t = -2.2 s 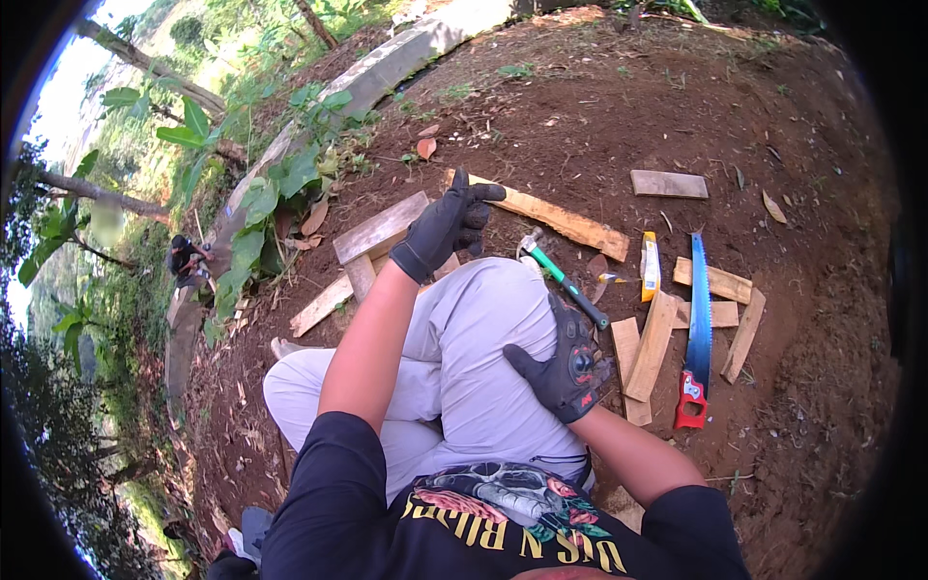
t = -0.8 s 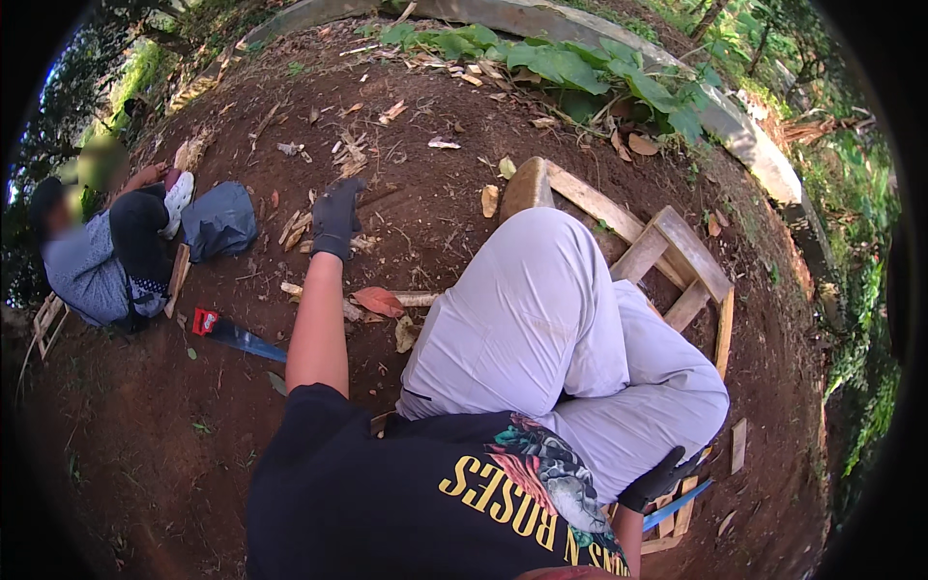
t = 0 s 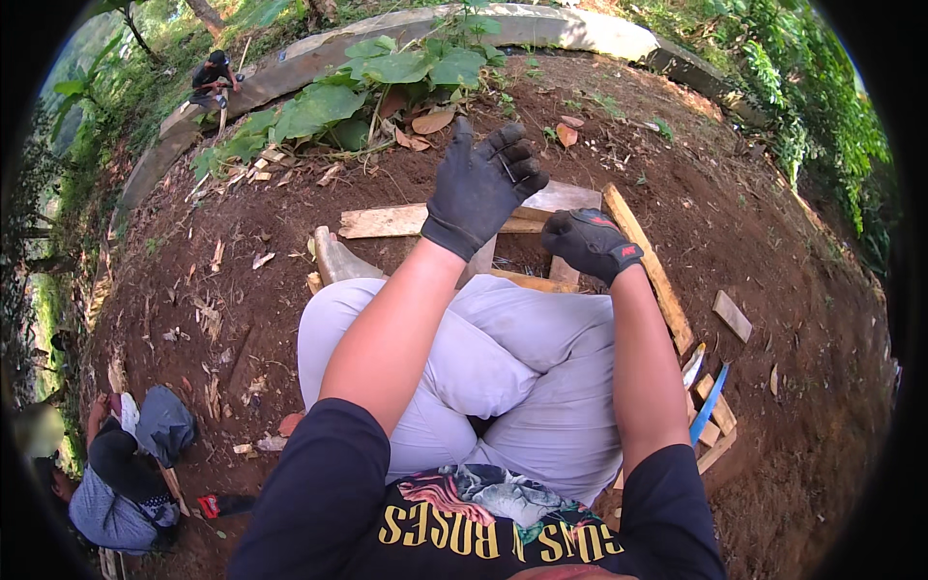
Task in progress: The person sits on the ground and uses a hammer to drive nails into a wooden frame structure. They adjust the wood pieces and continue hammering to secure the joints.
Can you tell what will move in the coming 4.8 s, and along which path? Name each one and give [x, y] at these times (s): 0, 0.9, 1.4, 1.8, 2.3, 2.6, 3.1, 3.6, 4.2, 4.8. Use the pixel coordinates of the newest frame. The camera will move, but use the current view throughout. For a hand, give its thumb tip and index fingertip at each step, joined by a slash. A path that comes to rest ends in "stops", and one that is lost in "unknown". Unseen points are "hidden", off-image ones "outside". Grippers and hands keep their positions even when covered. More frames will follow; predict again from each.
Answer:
small bunch of nails: [506, 167] [489, 146] [490, 149] [520, 178] [505, 184] [476, 163] [480, 157] [485, 160] [502, 189] hidden
left hand: [453, 121]/[518, 130] [429, 106]/[492, 106] [436, 108]/[498, 112] [462, 135]/[521, 142] [459, 138]/[524, 140] [426, 124]/[490, 118] [424, 115]/[490, 107] [432, 117]/[498, 114] [472, 141]/[508, 160] [671, 271]/[644, 275]
right hand: [552, 246]/[554, 243] [510, 252]/[510, 252] [527, 255]/[531, 250] [536, 205]/[542, 201] [545, 201]/[547, 193] [530, 225]/[535, 223] [514, 250]/[520, 248] [523, 247]/[531, 245] [539, 209]/[542, 203] [636, 397]/[643, 392]

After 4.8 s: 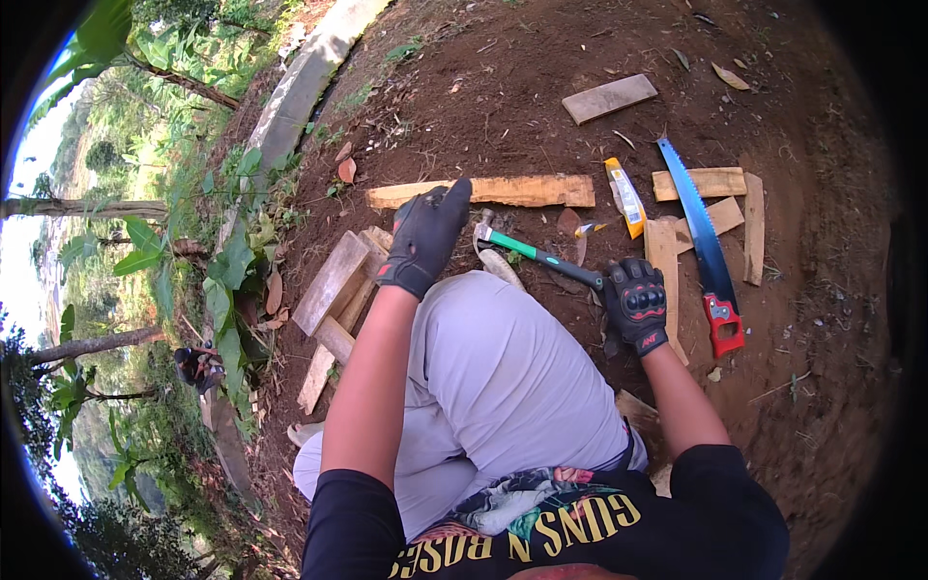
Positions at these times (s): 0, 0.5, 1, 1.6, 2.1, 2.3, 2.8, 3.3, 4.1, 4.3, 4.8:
square wooden frame: [352, 300] [352, 300] [352, 300] [368, 293] [352, 277] [347, 281] [339, 277] [358, 268] [358, 273] [342, 291] [326, 343]
left hand: [459, 189]/[455, 218] [593, 169]/[572, 177] [589, 129]/[561, 111] [361, 321]/[331, 336] [336, 302]/[320, 311] [331, 304]/[321, 311] [313, 302]/[311, 305] [339, 305]/[339, 299] [365, 333]/[368, 309] [372, 345]/[359, 318] [370, 317]/[341, 316]
right hand: [606, 282]/[612, 267] [599, 284]/[602, 264] [601, 286]/[605, 266] [598, 268]/[596, 254] [599, 263]/[604, 249] [603, 266]/[607, 251] [603, 265]/[607, 251] [605, 263]/[609, 249] [597, 270]/[594, 256] stops

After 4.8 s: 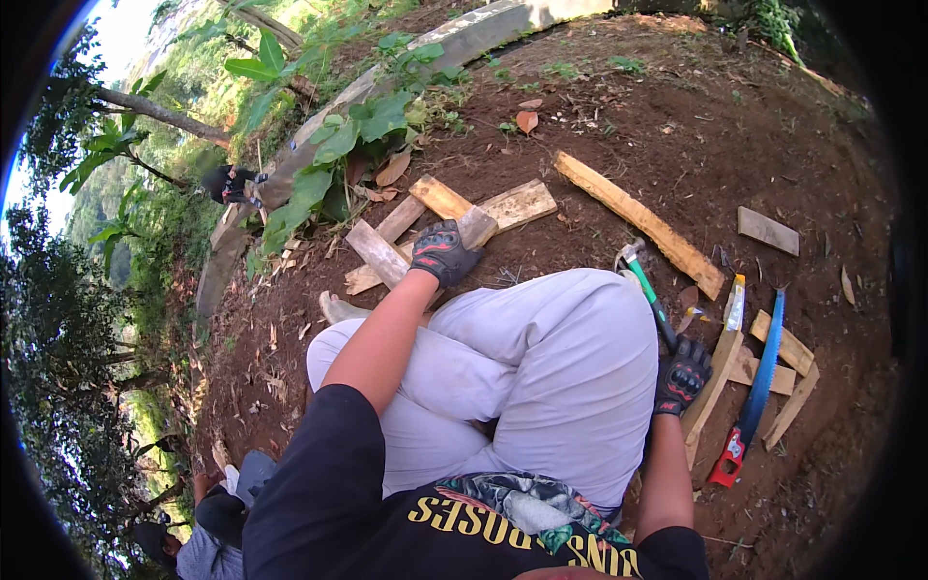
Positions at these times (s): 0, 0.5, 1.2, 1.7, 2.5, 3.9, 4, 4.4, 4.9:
left hand: [484, 251]/[453, 232] [487, 254]/[448, 230] [475, 224]/[443, 222] [473, 221]/[443, 222] [471, 225]/[442, 219] [458, 169]/[465, 162] [452, 169]/[462, 162] [453, 169]/[463, 165] [435, 175]/[444, 169]
right hand: [675, 353]/[682, 340] [675, 357]/[681, 343] [732, 262]/[739, 261] [729, 267]/[734, 268] [734, 255]/[737, 258] [481, 175]/[482, 176] [477, 173]/[478, 176] [485, 170]/[493, 171] [491, 170]/[488, 173]

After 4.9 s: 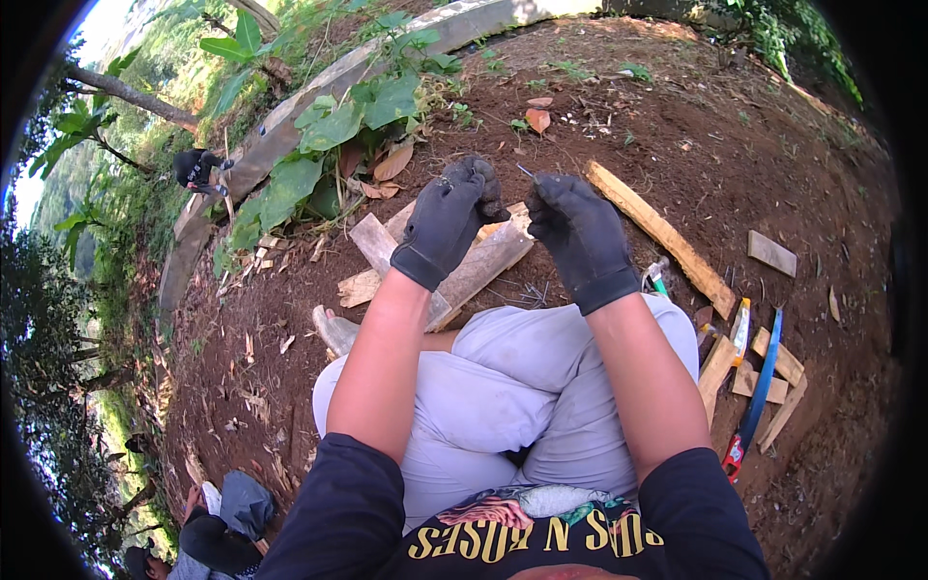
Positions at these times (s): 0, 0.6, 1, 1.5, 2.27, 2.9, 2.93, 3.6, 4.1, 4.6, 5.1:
green-handled claw hammer: [663, 289] [663, 289] [663, 289] [663, 289] [704, 262] [553, 187] [553, 187] [562, 178] [560, 175] [555, 174] [558, 182]
single metal nail: [526, 173] [506, 179] hidden hidden hidden [494, 218] [494, 218] hidden hidden hidden hidden
left hand: [479, 180]/[489, 173] [487, 175]/[494, 166] [484, 189]/[473, 186] [502, 217]/[490, 213] [506, 217]/[497, 210] [507, 218]/[501, 213] [507, 218]/[501, 213] [505, 220]/[498, 214] [505, 220]/[497, 214] [507, 217]/[499, 211] [503, 217]/[490, 210]
right hand: [545, 180]/[537, 182] [521, 185]/[516, 189] [677, 287]/[683, 274] [681, 346]/[685, 333] [716, 295]/[714, 295] [562, 220]/[577, 241] [560, 221]/[577, 241] [570, 220]/[588, 239] stops

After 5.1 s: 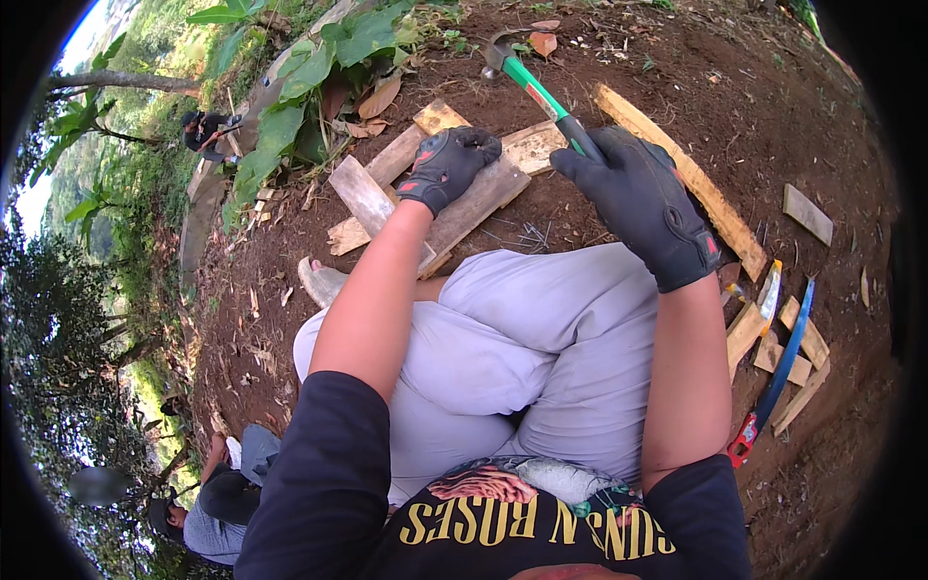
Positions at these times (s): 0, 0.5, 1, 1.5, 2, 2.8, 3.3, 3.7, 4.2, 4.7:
green-handled claw hammer: [551, 107] [563, 111] [558, 138] [554, 143] [547, 141] [550, 142] [550, 132] [552, 156] [553, 122] [554, 139]
left hand: [498, 150]/[485, 142] [499, 152]/[487, 145] [490, 153]/[482, 144] [497, 156]/[486, 148] [497, 159]/[486, 153] [499, 162]/[486, 156] [499, 161]/[488, 159] [500, 163]/[487, 161] stops
right hand: [561, 160]/[591, 170] [597, 153]/[603, 151] [593, 168]/[602, 171] [590, 171]/[601, 173] [588, 175]/[590, 166] [593, 170]/[596, 167] [591, 169]/[590, 158] [590, 179]/[593, 168] [596, 171]/[597, 162] [595, 181]/[599, 173]

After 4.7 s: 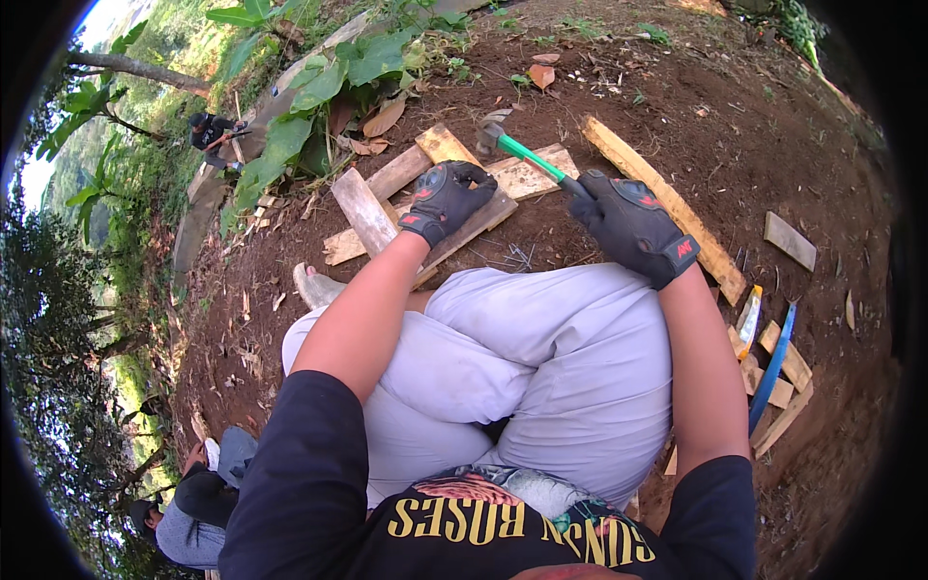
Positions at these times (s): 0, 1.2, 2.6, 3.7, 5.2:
square wooden frame: [423, 202] [378, 200] [385, 200] [381, 204] [388, 190]
green-handled claw hammer: [545, 165] [477, 186] [471, 203] [448, 171] [478, 118]
left hand: [496, 191]/[482, 183] [464, 181]/[453, 173] [463, 186]/[454, 183] [458, 184]/[451, 181] [425, 218]/[421, 192]
right hand: [579, 205]/[584, 198] [503, 224]/[519, 224] [493, 239]/[506, 238] [469, 239]/[486, 237] [484, 189]/[500, 190]

